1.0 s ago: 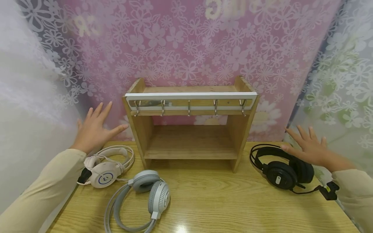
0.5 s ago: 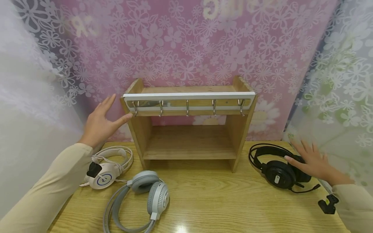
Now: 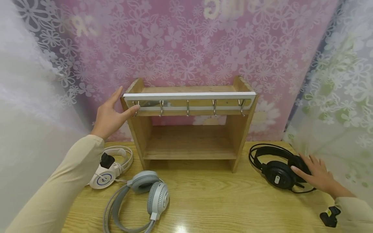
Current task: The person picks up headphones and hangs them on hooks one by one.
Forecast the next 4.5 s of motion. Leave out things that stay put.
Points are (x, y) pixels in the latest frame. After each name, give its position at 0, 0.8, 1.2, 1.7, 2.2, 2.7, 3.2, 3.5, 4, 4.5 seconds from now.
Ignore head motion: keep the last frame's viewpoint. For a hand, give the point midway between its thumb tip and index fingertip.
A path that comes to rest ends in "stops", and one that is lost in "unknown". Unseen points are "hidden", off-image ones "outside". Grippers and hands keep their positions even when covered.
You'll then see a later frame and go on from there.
black headphones: (280, 168) (280, 168) (280, 168) (280, 167) (281, 168) (282, 169) (286, 169) (288, 168) (290, 161) (291, 154)
right hand: (300, 159) (302, 161) (302, 161) (305, 162) (306, 162) (309, 164) (313, 167) (316, 168) (317, 165) (317, 161)

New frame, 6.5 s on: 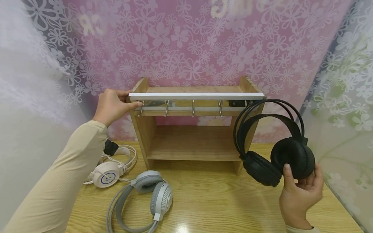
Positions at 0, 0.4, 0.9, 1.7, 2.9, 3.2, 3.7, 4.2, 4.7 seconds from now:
black headphones: (274, 147) (265, 150) (255, 151) (248, 149) (250, 147) (250, 147) (249, 147) stops
right hand: (300, 162) (292, 166) (277, 168) (267, 162) (271, 163) (271, 163) (269, 164) (266, 166) (266, 168)

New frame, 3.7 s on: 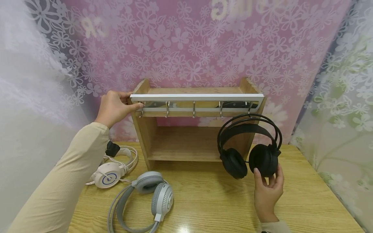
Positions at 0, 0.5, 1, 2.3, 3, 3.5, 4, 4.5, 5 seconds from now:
right hand: (269, 165) (267, 167) (267, 168) (286, 163) (296, 138) (291, 116) (272, 100) (263, 96) (261, 96)

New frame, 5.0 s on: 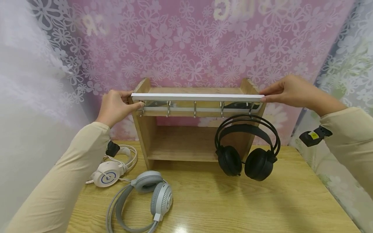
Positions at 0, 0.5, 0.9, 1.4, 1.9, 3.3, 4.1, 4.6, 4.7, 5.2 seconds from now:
left hand: (144, 99) (145, 99) (143, 98) (134, 112) (127, 138) (126, 193) (131, 184) (123, 195) (122, 195) (125, 188)

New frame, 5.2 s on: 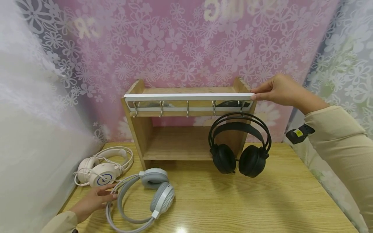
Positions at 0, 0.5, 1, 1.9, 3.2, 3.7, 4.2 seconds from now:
gray and white headphones: (142, 199) (146, 196) (148, 195) (151, 190) (160, 190) (164, 181) (171, 172)
left hand: (121, 189) (122, 183) (123, 186) (128, 177) (150, 163) (158, 156) (165, 146)

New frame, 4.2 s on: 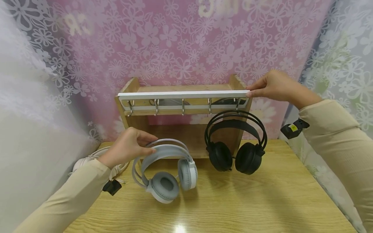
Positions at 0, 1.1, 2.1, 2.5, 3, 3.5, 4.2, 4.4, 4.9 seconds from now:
gray and white headphones: (166, 172) (176, 154) (176, 143) stops
left hand: (161, 145) (174, 127) (182, 115) (184, 114) (187, 114) (184, 117) stops

